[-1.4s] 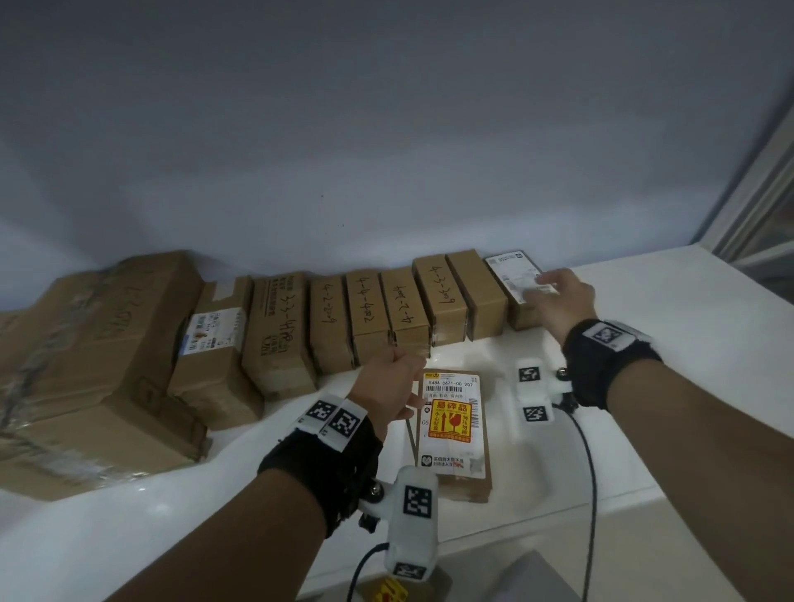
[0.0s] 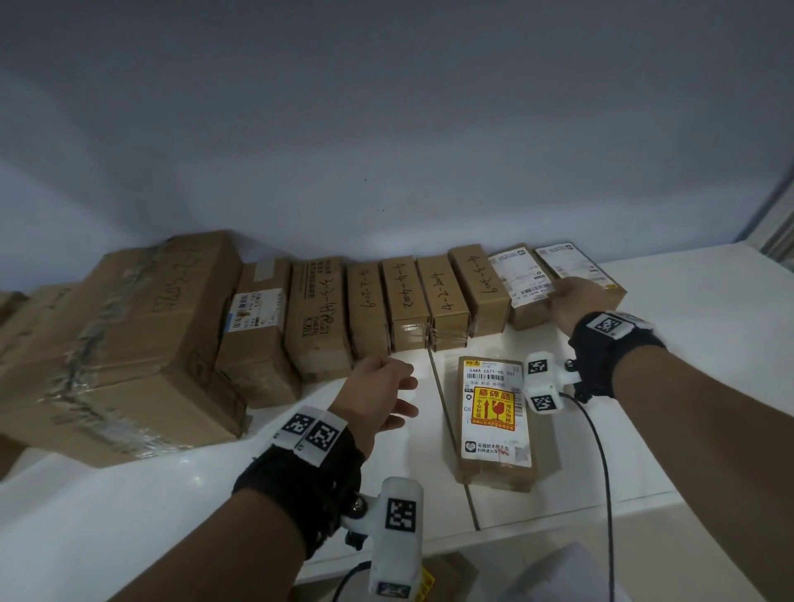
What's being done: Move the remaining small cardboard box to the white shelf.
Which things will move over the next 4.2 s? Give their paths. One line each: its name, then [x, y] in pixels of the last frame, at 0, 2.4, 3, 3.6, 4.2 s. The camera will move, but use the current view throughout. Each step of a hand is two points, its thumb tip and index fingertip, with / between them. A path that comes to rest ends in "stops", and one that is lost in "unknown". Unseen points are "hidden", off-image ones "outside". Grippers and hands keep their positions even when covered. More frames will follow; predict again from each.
short cardboard box with barcode label: hidden outside outside outside [664, 573]
long cardboard box with white shipping label: hidden outside outside outside [353, 535]
narrow cardboard box with white label: [579, 274] hidden [587, 289] stops
left hand: [406, 367]/[409, 369] outside/[252, 577] outside outside/[221, 584] [248, 487]/[244, 418]
right hand: [553, 303]/[551, 287] outside outside outside outside/[670, 570]

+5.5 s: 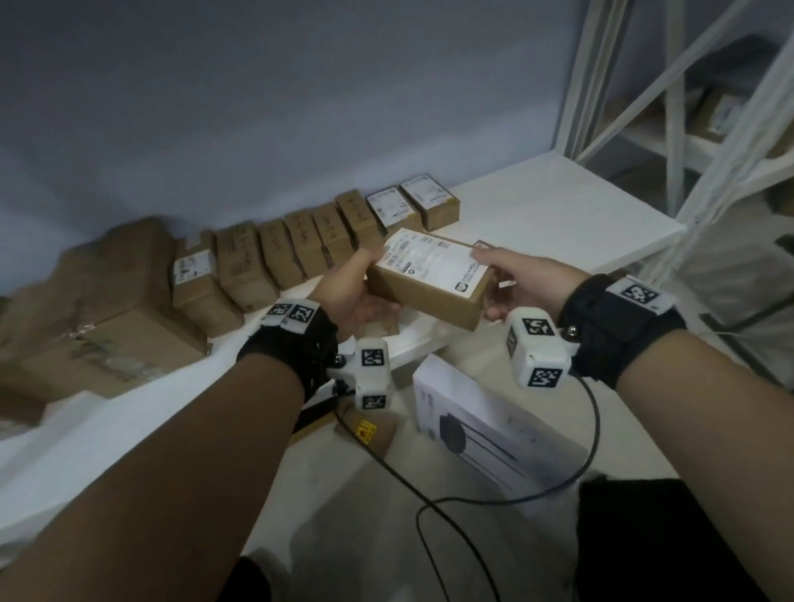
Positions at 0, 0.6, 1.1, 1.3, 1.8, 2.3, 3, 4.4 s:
long cardboard box with white shipping label: [431, 276] [441, 267] [431, 271] [427, 272] [418, 276] [421, 252] [416, 207] [437, 243]
small cardboard box with yellow fragile sticker: [367, 431] [364, 418] hidden hidden hidden [390, 400] [359, 245] [394, 262]
left hand: [379, 251]/[389, 268] [395, 421]/[390, 434] unknown

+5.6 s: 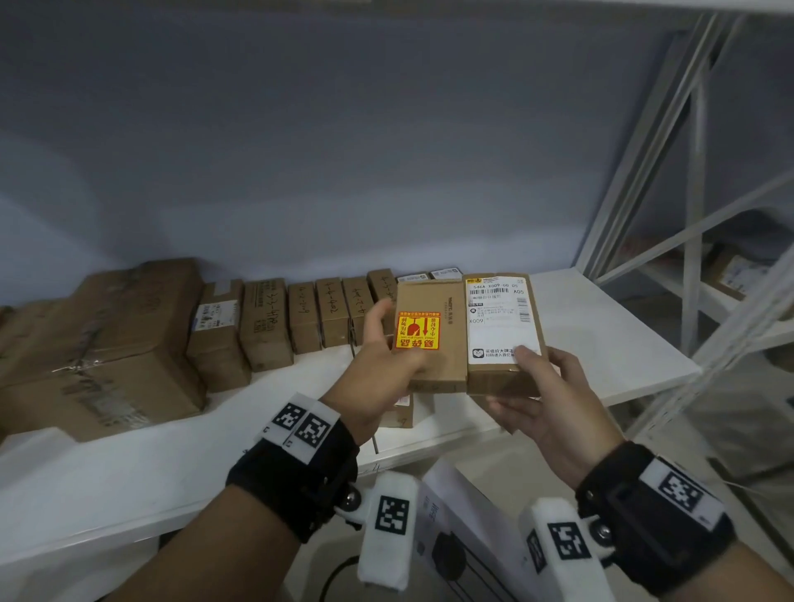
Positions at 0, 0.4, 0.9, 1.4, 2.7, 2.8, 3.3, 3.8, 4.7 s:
short cardboard box with barcode label: hidden hidden hidden [515, 381] [518, 351] [506, 339] [488, 319] [470, 314] [458, 357]
long cardboard box with white shipping label: [504, 333] [511, 318] [525, 321] [609, 285] [580, 312] [573, 312] [528, 288] stops
small cardboard box with yellow fragile sticker: [431, 335] [442, 334] [455, 338] [538, 297] [540, 325] [532, 327] [495, 304] [493, 298] [493, 298]
left hand: [431, 360]/[396, 295] [449, 362]/[405, 313] [471, 364]/[430, 327] [422, 316]/[407, 306] [550, 354]/[532, 315] [531, 346]/[519, 310] [514, 323]/[497, 290] [492, 318]/[477, 281] [499, 344]/[458, 304]
right hand: [519, 347]/[526, 340] [495, 344]/[527, 327] [493, 353]/[543, 334] [579, 304]/[636, 299] [558, 326]/[594, 324] [552, 327]/[588, 322] [519, 300]/[561, 292] [510, 310]/[504, 314] [490, 343]/[480, 354]

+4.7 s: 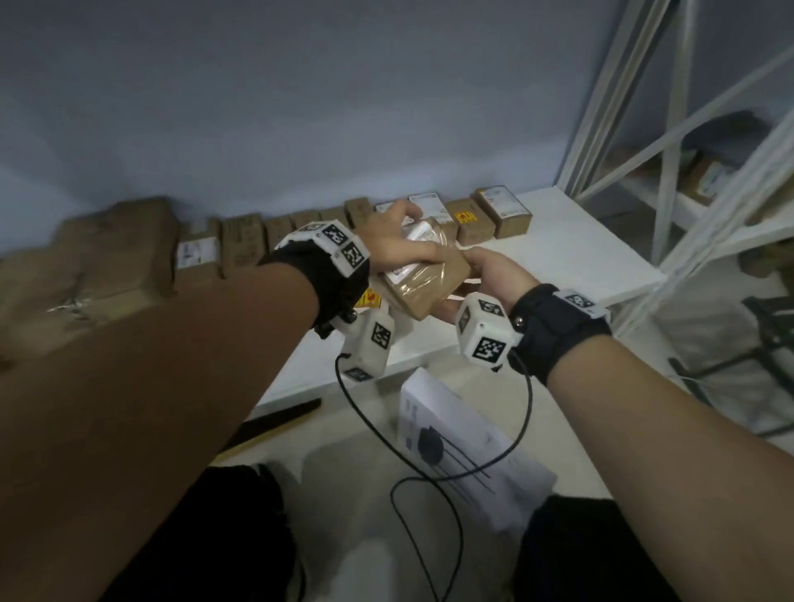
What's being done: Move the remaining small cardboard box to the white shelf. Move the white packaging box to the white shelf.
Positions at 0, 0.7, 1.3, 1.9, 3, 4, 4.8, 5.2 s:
short cardboard box with barcode label: [422, 273] [349, 329] [315, 342] [319, 307] [383, 263] [393, 281] [452, 227] [515, 192]
white WiFi router box: [471, 453] [471, 453] [436, 443] [451, 437] [538, 216] [555, 243] [597, 166] [657, 157]
left hand: [455, 256]/[422, 223] [374, 313]/[342, 290] [337, 325]/[305, 305] [338, 289]/[309, 269] [404, 251]/[374, 215] [410, 262]/[380, 232] [473, 213]/[442, 177] [531, 179]/[508, 147]
right hand: [450, 257]/[440, 268] [453, 400]/[480, 390] [461, 445]/[478, 415] [467, 386]/[500, 383] [583, 230]/[602, 243] [628, 249]/[620, 275] [623, 218]/[667, 193] [663, 195]/[706, 180]

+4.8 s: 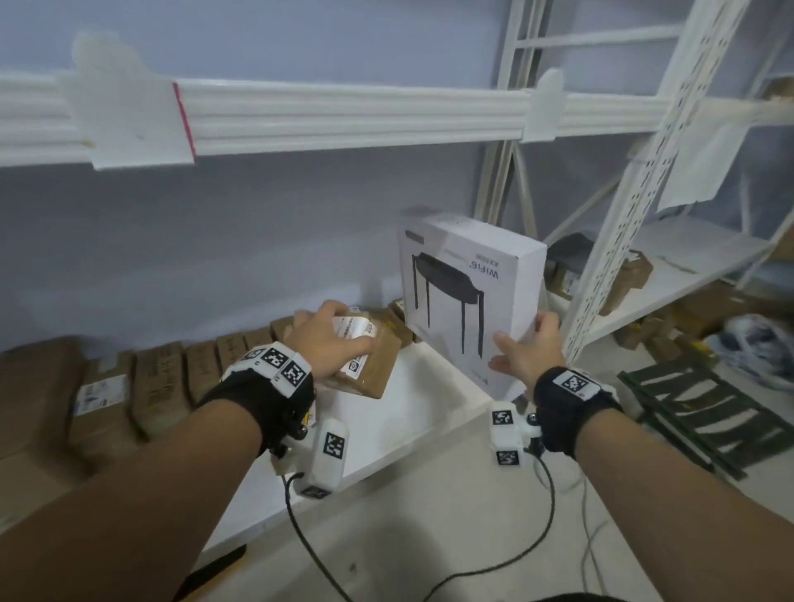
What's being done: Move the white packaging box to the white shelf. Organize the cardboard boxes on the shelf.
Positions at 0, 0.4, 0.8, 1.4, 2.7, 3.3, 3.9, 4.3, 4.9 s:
cardboard box with white label and fragile sticker: [299, 431] [299, 431] [299, 431] [299, 431] [299, 431] [306, 417] [350, 388] [212, 417] outside
short cardboard box with barcode label: [362, 355] [415, 315] [422, 337] [416, 345] [367, 375] [369, 394] [398, 374] [286, 394] [50, 463]
white WiFi router box: [469, 298] [516, 281] [505, 288] [502, 282] [498, 284] [498, 284] [498, 284] [498, 284] hidden
left hand: [377, 343]/[350, 312] [426, 305]/[406, 279] [433, 327]/[416, 303] [428, 338]/[415, 316] [337, 364]/[323, 350] [330, 427]/[292, 397] [371, 383]/[335, 369] [240, 409]/[184, 395] outside
right hand: [497, 334]/[522, 313] [528, 307]/[554, 295] [515, 305]/[530, 304] [512, 312]/[534, 307] [378, 357]/[377, 375] [377, 378]/[387, 398] [402, 364]/[407, 380] [284, 391]/[305, 397] [15, 481]/[63, 470]

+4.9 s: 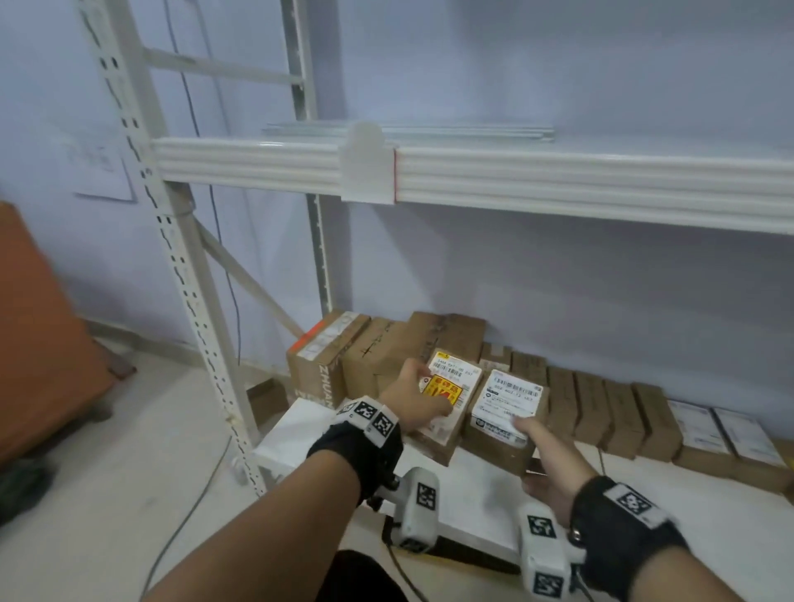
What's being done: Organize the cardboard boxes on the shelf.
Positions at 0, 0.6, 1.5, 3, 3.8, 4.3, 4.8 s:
cardboard box with white label and fragile sticker: [442, 400] [306, 415] hidden [293, 422] [293, 422] hidden hidden
short cardboard box with barcode label: [505, 417] [354, 421] [334, 424] [334, 424] [334, 424] [334, 424] hidden
left hand: [444, 409]/[427, 378] [310, 417]/[296, 397] [348, 404]/[341, 397] [429, 377]/[422, 362] [511, 405]/[514, 415] [540, 422]/[538, 421] [582, 435]/[586, 429]
right hand: [506, 422]/[510, 427] [348, 419]/[354, 425] [423, 421]/[426, 425] [485, 388]/[486, 392] [536, 421]/[530, 421] [647, 443]/[641, 446] [617, 442]/[613, 430]

